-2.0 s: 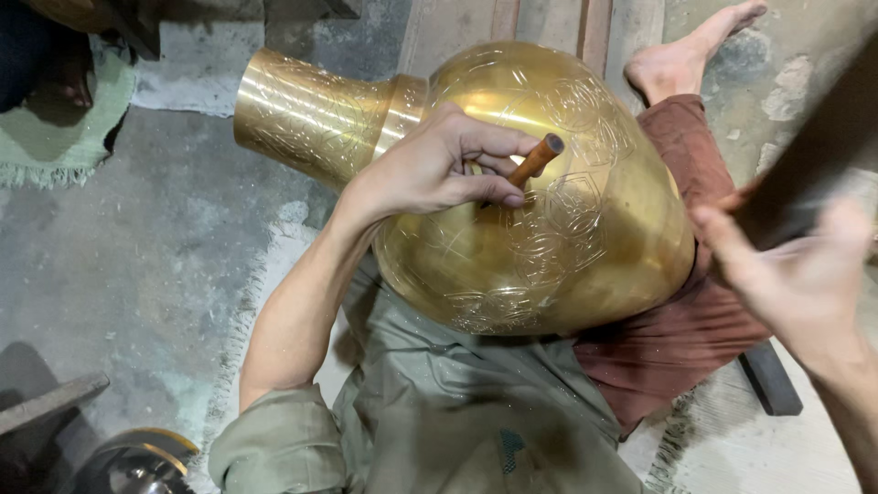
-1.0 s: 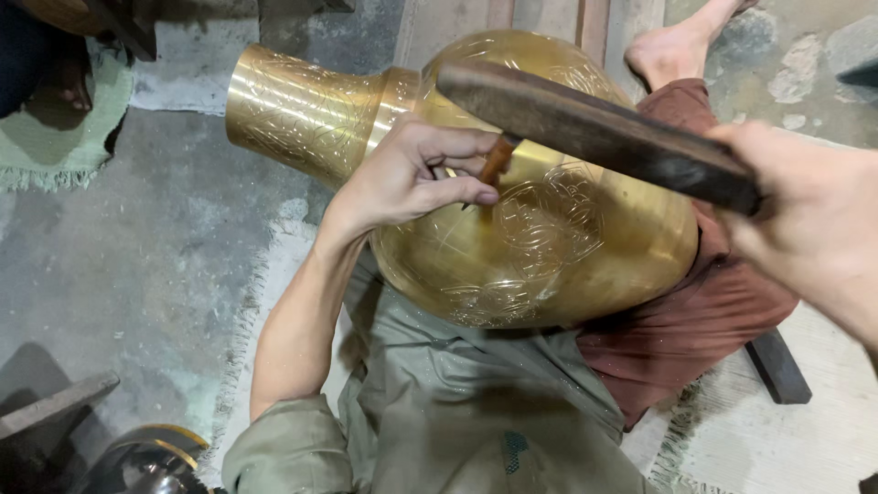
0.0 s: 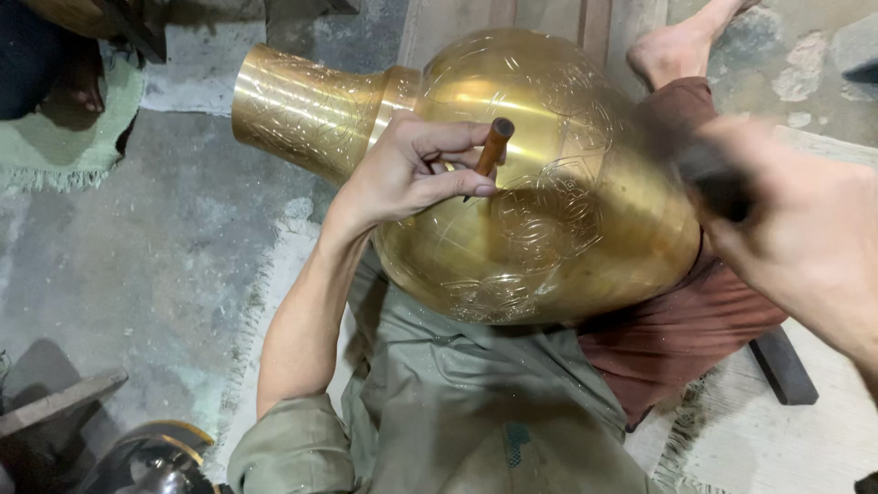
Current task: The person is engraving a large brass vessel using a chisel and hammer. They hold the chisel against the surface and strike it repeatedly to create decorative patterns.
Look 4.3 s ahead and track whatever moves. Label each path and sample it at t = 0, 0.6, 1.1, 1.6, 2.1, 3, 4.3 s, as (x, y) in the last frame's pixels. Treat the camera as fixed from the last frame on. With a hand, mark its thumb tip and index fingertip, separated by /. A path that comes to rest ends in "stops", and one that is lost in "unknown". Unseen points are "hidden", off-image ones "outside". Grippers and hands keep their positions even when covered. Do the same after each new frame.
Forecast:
orange-handled chisel: (488, 155) (486, 163) (481, 163) (476, 163) (470, 162) (482, 161) (465, 174)
dark wooden bar mallet: (693, 154) (560, 122) (722, 86) (705, 79) (751, 74) (737, 77) (544, 126)
left hand: (487, 189)/(503, 132) (487, 190)/(497, 145) (478, 193)/(492, 141) (474, 190)/(487, 137) (477, 189)/(482, 148) (480, 193)/(495, 151) (473, 200)/(479, 156)
right hand: (715, 206)/(711, 142) (684, 185)/(666, 123) (671, 165)/(720, 83) (661, 158)/(671, 80) (682, 162)/(712, 82) (669, 143)/(709, 59) (664, 145)/(645, 106)

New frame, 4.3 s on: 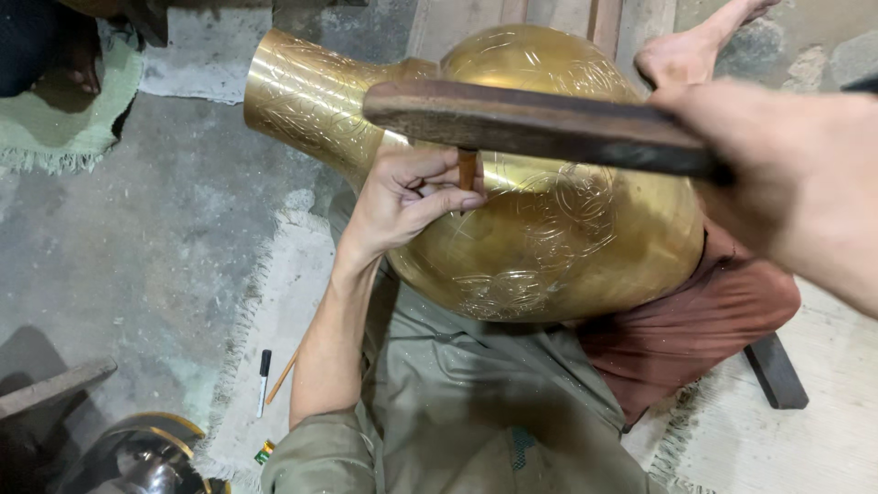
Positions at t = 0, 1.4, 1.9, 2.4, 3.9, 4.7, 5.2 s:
orange-handled chisel: (466, 173) (465, 176) (460, 180) (460, 186) (465, 188) (475, 186) (485, 186)
dark wooden bar mallet: (549, 128) (690, 80) (547, 110) (518, 143) (654, 81) (522, 132) (608, 89)
left hand: (474, 199)/(481, 155) (469, 201)/(478, 173) (469, 209)/(472, 178) (469, 211)/(474, 188) (461, 204)/(477, 178) (489, 208)/(486, 173) (496, 208)/(499, 182)
right hand: (666, 152)/(649, 112) (672, 155)/(686, 91) (660, 137)/(651, 77) (658, 148)/(626, 105) (656, 129)/(658, 48) (654, 146)/(623, 96) (689, 149)/(663, 52)

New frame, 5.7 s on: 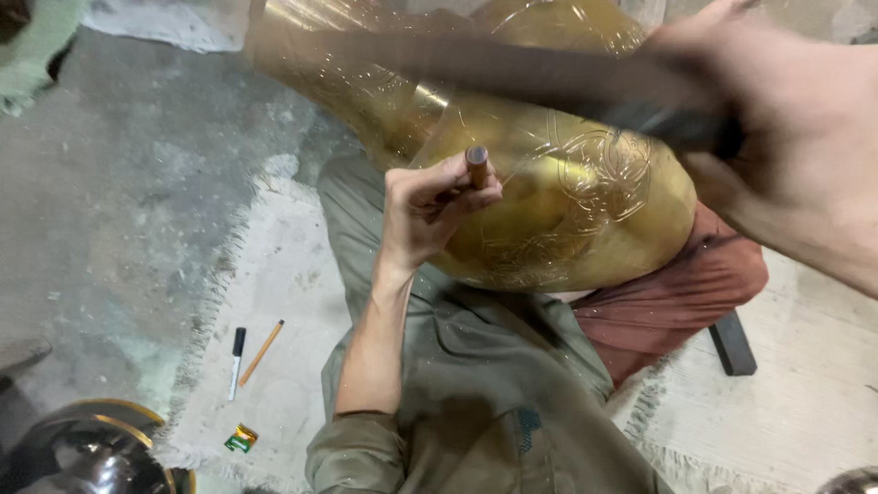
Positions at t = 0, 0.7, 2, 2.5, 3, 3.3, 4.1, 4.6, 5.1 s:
large engraved brass vase: (517, 137) (517, 137) (517, 137) (517, 137) (517, 137) (517, 137) (517, 137) (517, 137) (505, 154)
orange-handled chisel: (477, 169) (481, 176) (480, 195) (479, 211) (474, 205) (464, 215) (349, 200) (285, 191) (265, 124)
dark wooden bar mallet: (514, 75) (670, 59) (462, 141) (501, 174) (477, 119) (444, 80) (502, 193) (799, 274) (625, 382)
left hand: (490, 193)/(491, 170) (499, 196)/(494, 177) (502, 207)/(495, 194) (501, 219)/(491, 214) (497, 217)/(487, 201) (496, 218)/(482, 212) (484, 228)/(470, 231) (306, 183)/(297, 175) (195, 64)/(233, 69)
right hand: (651, 144)/(625, 64) (636, 108)/(631, 25) (658, 143)/(616, 77) (689, 167)/(642, 133) (654, 170)/(646, 101) (640, 163)/(639, 69) (672, 186)/(623, 144) (746, 257)/(762, 266) (609, 353)/(633, 358)

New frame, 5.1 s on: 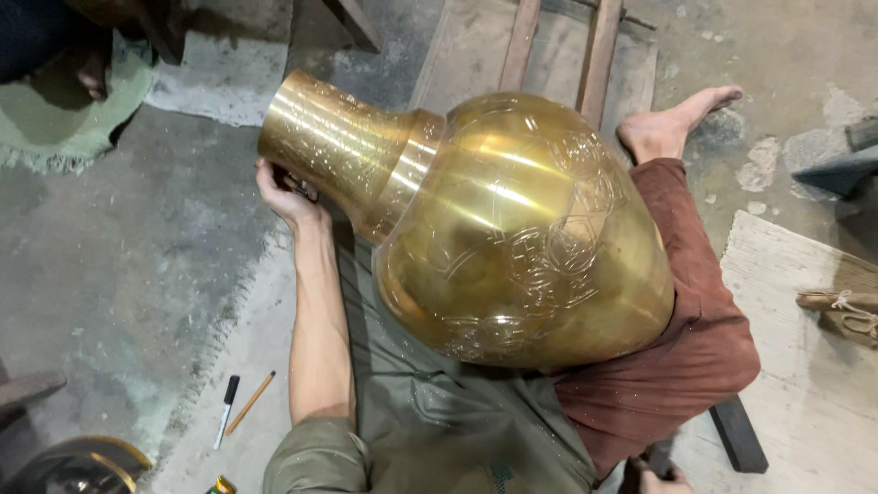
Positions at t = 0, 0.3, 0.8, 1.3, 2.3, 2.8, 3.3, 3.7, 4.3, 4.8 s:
orange-handled chisel: (291, 182) hidden hidden hidden (303, 190) (444, 148) (511, 165) (519, 175) (519, 187) (518, 186)
dark wooden bar mallet: (645, 464) (631, 473) (631, 473) (631, 473) (613, 468) (722, 434) (676, 309) (609, 264) (703, 199) (716, 186)
left hand: (236, 132)/(268, 136) (228, 108)/(284, 90) (275, 123)/(340, 108) (223, 158)/(262, 113) (314, 186)/(315, 175) (459, 168)/(458, 133) (519, 199)/(523, 165) (517, 205)/(549, 167) (510, 216)/(552, 182) (507, 217)/(548, 184)
right hand: (629, 427)/(656, 436) (731, 392)/(772, 407) (605, 308)/(652, 232) (627, 170)/(604, 156) (608, 417)/(642, 422) (716, 414)/(705, 412) (611, 362)/(625, 357) (616, 326)/(642, 317) (653, 292)/(679, 277) (666, 292)/(689, 270)

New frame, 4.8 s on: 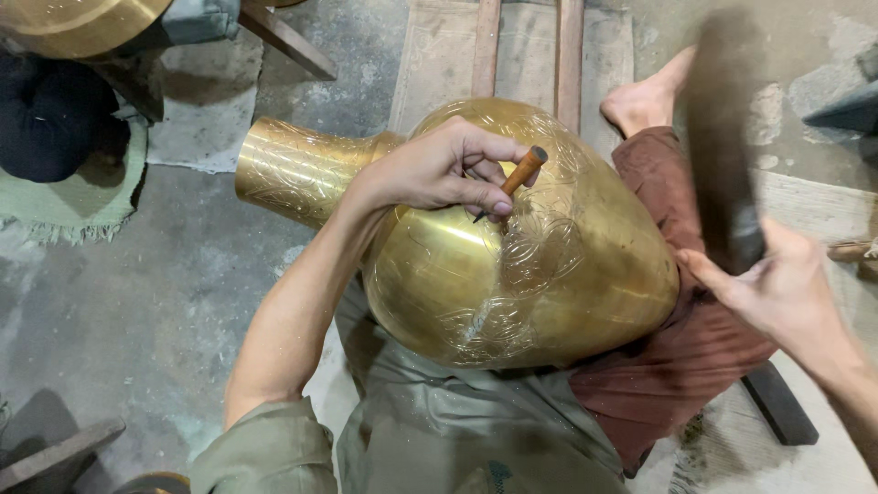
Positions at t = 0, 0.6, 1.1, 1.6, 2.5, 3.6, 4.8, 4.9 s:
orange-handled chisel: (516, 178) (513, 181) (511, 178) (518, 179) (510, 180) (502, 188) (492, 197) (493, 195)
dark wooden bar mallet: (723, 144) (651, 201) (822, 136) (721, 174) (744, 164) (660, 182) (657, 183) (806, 122)
left hand: (509, 211)/(546, 171) (508, 214)/(542, 177) (507, 209)/(541, 166) (515, 209)/(547, 168) (508, 207)/(534, 169) (505, 216)/(527, 179) (490, 217)/(512, 173) (489, 218)/(509, 170)
right hand: (695, 261)/(717, 234) (720, 255)/(737, 239) (727, 242)/(756, 229) (742, 242)/(767, 227) (748, 238)/(781, 207) (750, 237)/(764, 204) (748, 231)/(766, 213) (756, 215)/(787, 198)

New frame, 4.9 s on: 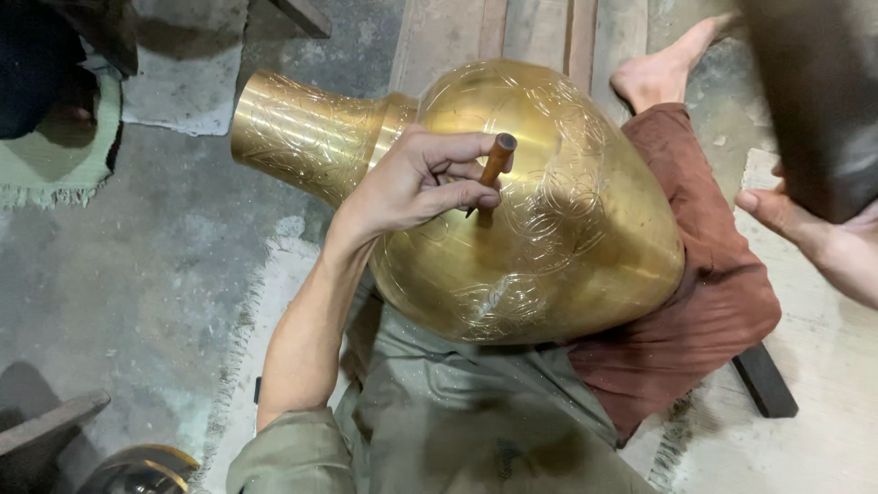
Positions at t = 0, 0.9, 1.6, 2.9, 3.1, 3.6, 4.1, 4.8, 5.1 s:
orange-handled chisel: (492, 169) (482, 175) (476, 180) (479, 189) (483, 190) (482, 189) (489, 190) (511, 182) (520, 180)
dark wooden bar mallet: (816, 103) (833, 106) (619, 170) (660, 155) (632, 174) (850, 105) (683, 149) outside outside
left hand: (487, 193)/(509, 143) (480, 201)/(499, 149) (479, 208)/(494, 163) (483, 210)/(495, 183) (475, 209)/(497, 170) (480, 203)/(501, 162) (490, 208)/(508, 174) (507, 207)/(517, 157) (519, 205)/(530, 154)
right hand: (748, 197)/(779, 181) (751, 191)/(777, 179) (723, 211)/(738, 180) (737, 194)/(771, 161) (733, 215)/(753, 168) (748, 202)/(776, 175) (758, 200)/(788, 189) (824, 207)/(860, 230) (820, 203)/(847, 203)

